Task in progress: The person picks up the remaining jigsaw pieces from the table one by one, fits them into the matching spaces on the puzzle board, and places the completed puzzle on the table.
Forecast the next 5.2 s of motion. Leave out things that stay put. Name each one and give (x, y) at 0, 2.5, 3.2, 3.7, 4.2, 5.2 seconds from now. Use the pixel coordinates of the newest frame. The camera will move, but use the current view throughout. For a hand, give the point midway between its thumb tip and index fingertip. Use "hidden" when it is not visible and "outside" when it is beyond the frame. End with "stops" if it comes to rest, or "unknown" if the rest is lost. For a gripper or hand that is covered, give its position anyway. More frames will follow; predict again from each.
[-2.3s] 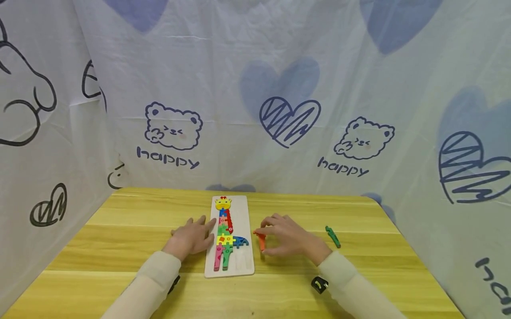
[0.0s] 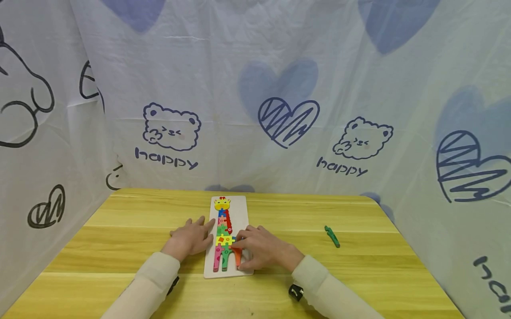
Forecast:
dark green giraffe leg puzzle piece: (332, 237) hidden (333, 238) (327, 238) (311, 239) (279, 243)
right hand: (233, 253) (304, 231) (322, 237) (317, 237) (301, 237) (272, 241)

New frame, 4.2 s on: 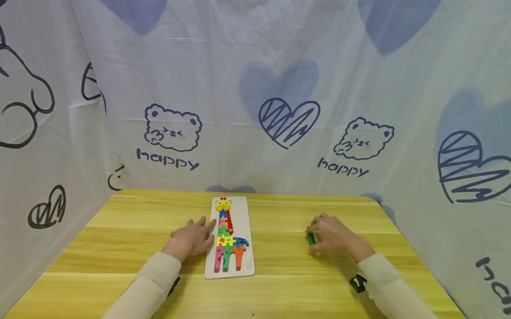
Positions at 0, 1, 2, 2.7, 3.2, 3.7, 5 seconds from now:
dark green giraffe leg puzzle piece: (311, 239) (279, 244) (264, 248) (252, 255) stops
right hand: (302, 238) (272, 242) (257, 247) (246, 254) stops

